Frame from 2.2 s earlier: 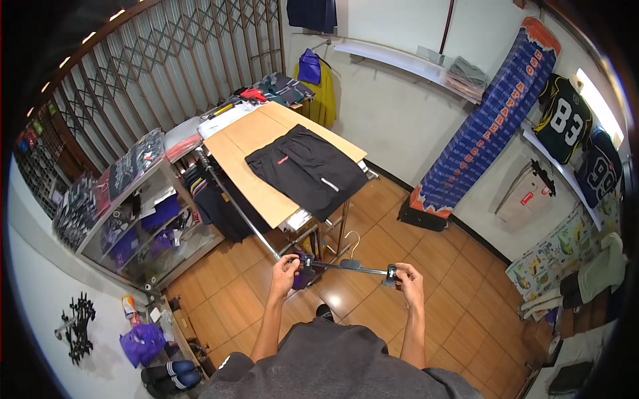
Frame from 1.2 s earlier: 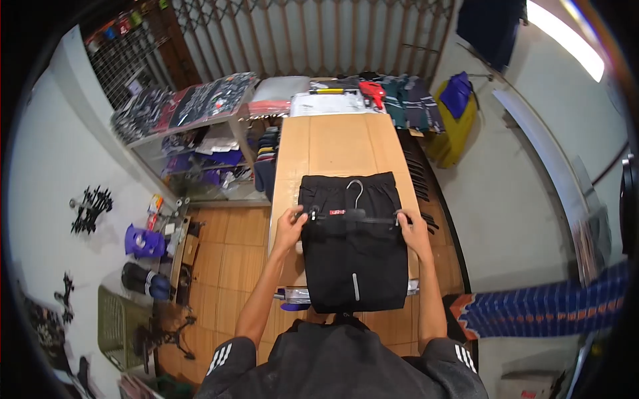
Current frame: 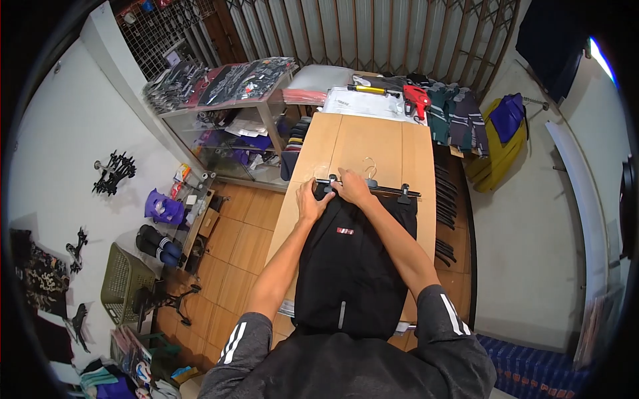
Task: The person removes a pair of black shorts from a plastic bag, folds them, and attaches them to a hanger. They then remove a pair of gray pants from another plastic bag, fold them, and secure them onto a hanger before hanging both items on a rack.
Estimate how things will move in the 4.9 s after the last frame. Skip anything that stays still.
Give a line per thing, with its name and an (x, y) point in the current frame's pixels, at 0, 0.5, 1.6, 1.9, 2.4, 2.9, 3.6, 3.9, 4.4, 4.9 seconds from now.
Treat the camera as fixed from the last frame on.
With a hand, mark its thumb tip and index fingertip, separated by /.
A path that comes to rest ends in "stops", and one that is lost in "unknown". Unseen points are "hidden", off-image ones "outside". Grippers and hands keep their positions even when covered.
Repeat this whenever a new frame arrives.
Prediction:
left hand: (332, 195)/(312, 178) (330, 192)/(320, 186) (322, 188)/(312, 180) (322, 190)/(311, 180) (323, 190)/(310, 176) (413, 178)/(403, 183) (415, 159)/(402, 170) (413, 161)/(402, 172) (416, 175)/(404, 184) (338, 204)/(314, 192)
right hand: (335, 183)/(341, 171) (333, 165)/(337, 165) (331, 175)/(334, 175) (342, 184)/(345, 171) (403, 210)/(422, 200) (404, 209)/(412, 200) (405, 205)/(410, 201) (409, 204)/(410, 200) (407, 204)/(410, 198) (415, 211)/(418, 205)

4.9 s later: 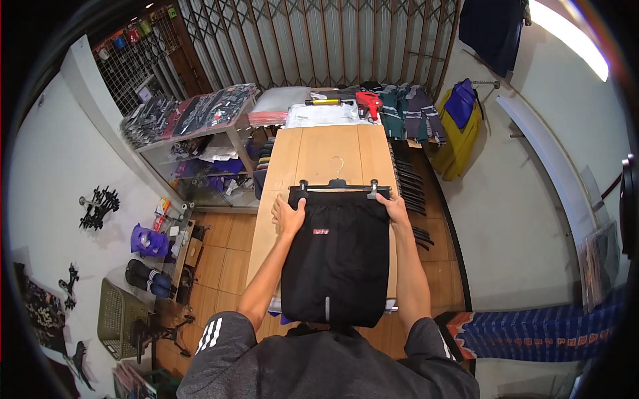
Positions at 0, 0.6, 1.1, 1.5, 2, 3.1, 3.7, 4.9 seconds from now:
black clip hanger: (337, 185) (342, 280) outside outside hidden hidden hidden hidden
black shorts: (336, 254) (324, 306) outside outside hidden hidden hidden hidden
left hand: (305, 201)/(283, 194) (281, 272)/(287, 266) outside outside unknown
right hand: (376, 195)/(378, 190) (391, 316)/(400, 304) outside unknown

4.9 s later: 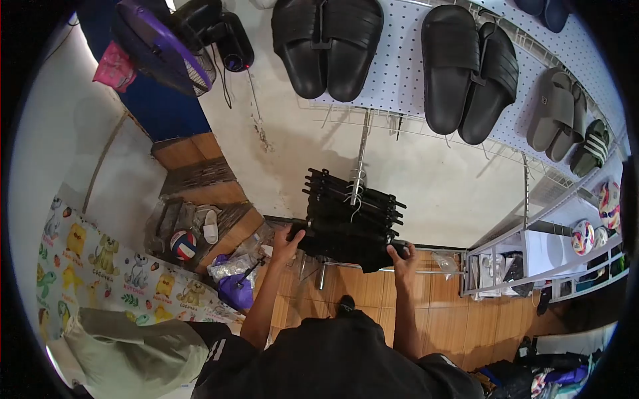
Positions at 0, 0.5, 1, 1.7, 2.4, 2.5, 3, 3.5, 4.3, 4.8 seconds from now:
left hand: (304, 231)/(302, 228) (311, 235)/(304, 227) (294, 301)/(290, 300) (363, 370)/(358, 370) outside outside outside outside unknown
right hand: (389, 247)/(397, 242) (384, 264)/(391, 262) (339, 386)/(336, 385) outside outside outside outside outside outside unknown

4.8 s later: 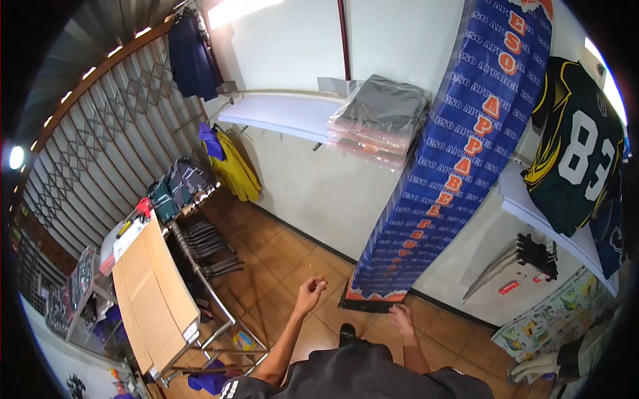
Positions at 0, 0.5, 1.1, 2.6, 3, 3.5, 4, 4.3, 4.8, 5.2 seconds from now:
folded gray pants: (382, 106) (382, 106) (380, 96) (358, 170) (288, 247) (184, 360) (161, 365) (150, 336) (136, 307) (132, 307)
clear plastic bag: (379, 112) (379, 112) (379, 104) (360, 178) (294, 253) (196, 359) (172, 364) (160, 337) (147, 311) (144, 311)
left hand: (324, 283)/(323, 279) (327, 166)/(326, 158) (352, 99)/(348, 91) (332, 178)/(328, 168) (269, 261)/(262, 245) (180, 374)/(170, 367) (159, 378)/(152, 373) (149, 351)/(141, 348) (138, 323)/(128, 324) (136, 323)/(126, 321)
right hand: (395, 307)/(393, 306) (409, 164)/(412, 157) (400, 103)/(412, 98) (397, 189)/(393, 164) (329, 258)/(320, 233) (214, 352)/(197, 336) (184, 356)/(172, 341) (170, 332)/(162, 315) (158, 306)/(161, 290) (165, 324)/(169, 317)

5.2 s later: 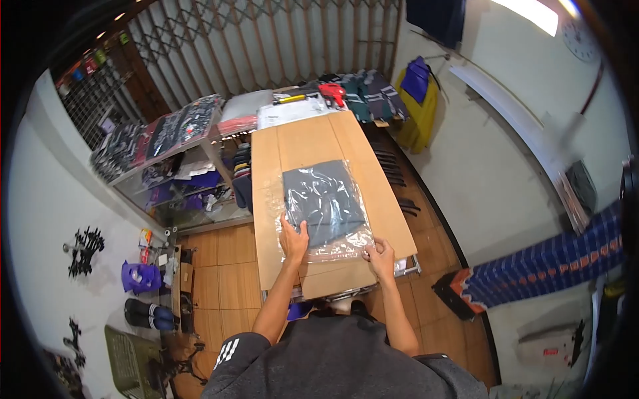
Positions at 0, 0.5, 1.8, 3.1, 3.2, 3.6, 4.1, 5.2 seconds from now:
folded gray pants: (323, 202) (319, 208) (319, 208) (319, 208) (319, 208) (319, 208) (319, 208) (325, 238)
left hand: (303, 222)/(283, 212) (348, 256)/(346, 243) (353, 245)/(348, 244) (317, 264)/(316, 254) (314, 261)/(313, 252) (293, 216)/(288, 209) (306, 229)/(301, 219) (308, 188)/(294, 178)
right hand: (366, 245)/(371, 238) (367, 249)/(377, 244) (361, 254)/(373, 246) (342, 262)/(346, 264) (341, 263)/(345, 265) (343, 264)/(346, 265) (332, 265)/(337, 265) (335, 279)/(337, 275)

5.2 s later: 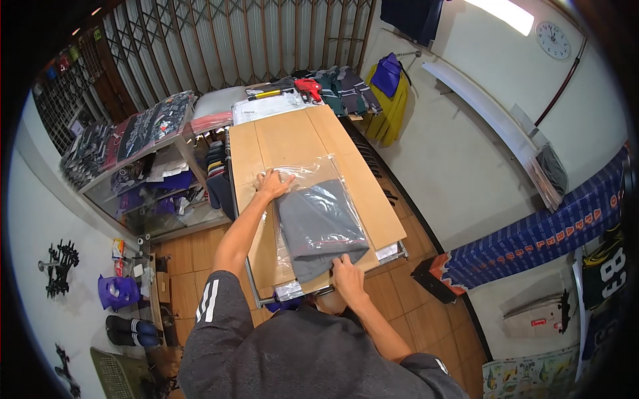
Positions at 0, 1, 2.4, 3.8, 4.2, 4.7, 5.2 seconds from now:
clear plastic bag: (313, 214) (311, 211) (132, 343) (127, 222) (141, 176) (168, 121) (202, 85)
left hand: (294, 180)/(277, 172) (260, 152)/(258, 154) (67, 340)/(72, 337) (100, 217)/(101, 213) (120, 165)/(122, 160) (153, 112)/(156, 107) (185, 75)/(188, 72)
right hand: (333, 269)/(335, 264) (317, 264)/(331, 240) (168, 305)/(166, 300) (160, 187)/(162, 188) (175, 166)/(177, 168) (202, 101)/(204, 103) (231, 65)/(233, 67)

